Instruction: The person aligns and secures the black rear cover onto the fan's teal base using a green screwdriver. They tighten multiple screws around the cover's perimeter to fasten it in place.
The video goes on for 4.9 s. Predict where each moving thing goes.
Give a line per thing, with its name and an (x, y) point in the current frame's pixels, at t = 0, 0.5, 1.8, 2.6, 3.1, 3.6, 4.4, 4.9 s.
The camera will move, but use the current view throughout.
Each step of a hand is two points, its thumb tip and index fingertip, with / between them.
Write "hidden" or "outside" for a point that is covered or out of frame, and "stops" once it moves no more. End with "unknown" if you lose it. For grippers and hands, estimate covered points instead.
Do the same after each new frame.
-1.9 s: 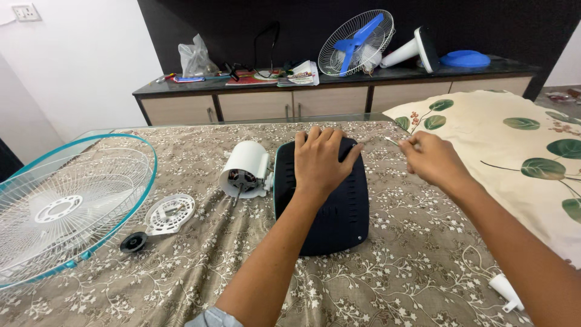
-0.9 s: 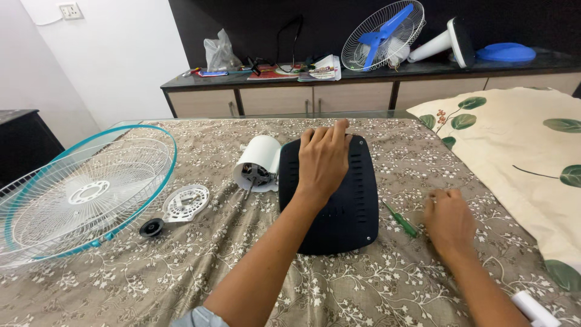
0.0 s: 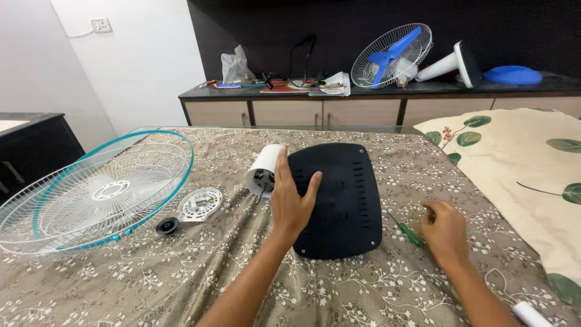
green screwdriver: (406, 230) (406, 230) (406, 230) (406, 230) (406, 230) (404, 231) (325, 174) (294, 171)
teal fan base with black cover: (334, 201) (327, 199) (319, 200) stops
left hand: (319, 171)/(281, 145) (299, 187)/(278, 160) (295, 188)/(275, 161) stops
right hand: (426, 214)/(423, 201) (384, 183)/(380, 170) (283, 161)/(292, 135) (282, 163)/(285, 158) (298, 166)/(302, 152) (406, 228)/(415, 232) (328, 180)/(330, 170) (297, 174)/(301, 168)

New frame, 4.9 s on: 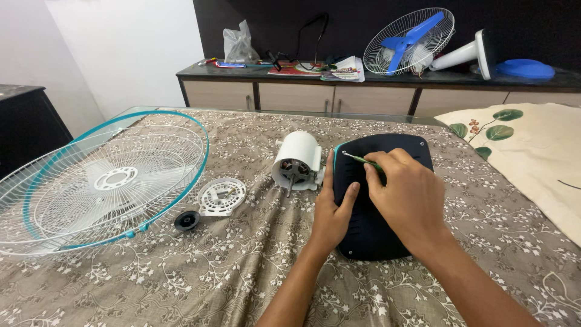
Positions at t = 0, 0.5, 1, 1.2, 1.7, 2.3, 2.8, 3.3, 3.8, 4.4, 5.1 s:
green screwdriver: (369, 163) (367, 163) (360, 154) (358, 156) (356, 154) (370, 159) (359, 154) (368, 156) (360, 156) (369, 157) (357, 154)
right hand: (367, 167)/(369, 160) (366, 166)/(368, 162) (360, 155)/(375, 162) (358, 154)/(373, 155) (361, 160)/(370, 161) (360, 157)/(372, 148) (364, 159)/(369, 158) (365, 162)/(369, 148) (362, 159)/(370, 157) (365, 161)/(370, 146) (351, 154)/(362, 167)

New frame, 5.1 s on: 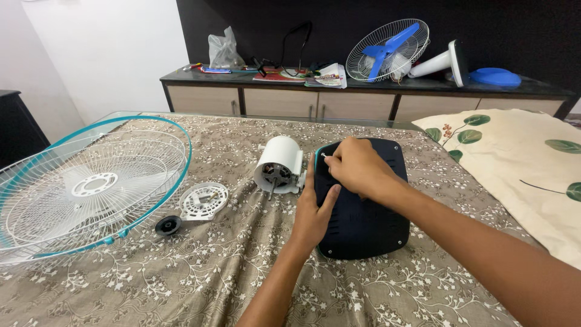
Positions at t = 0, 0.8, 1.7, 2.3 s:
right hand: (327, 159)/(338, 170) (348, 166)/(348, 162) (339, 162)/(343, 158) (343, 159)/(344, 156)

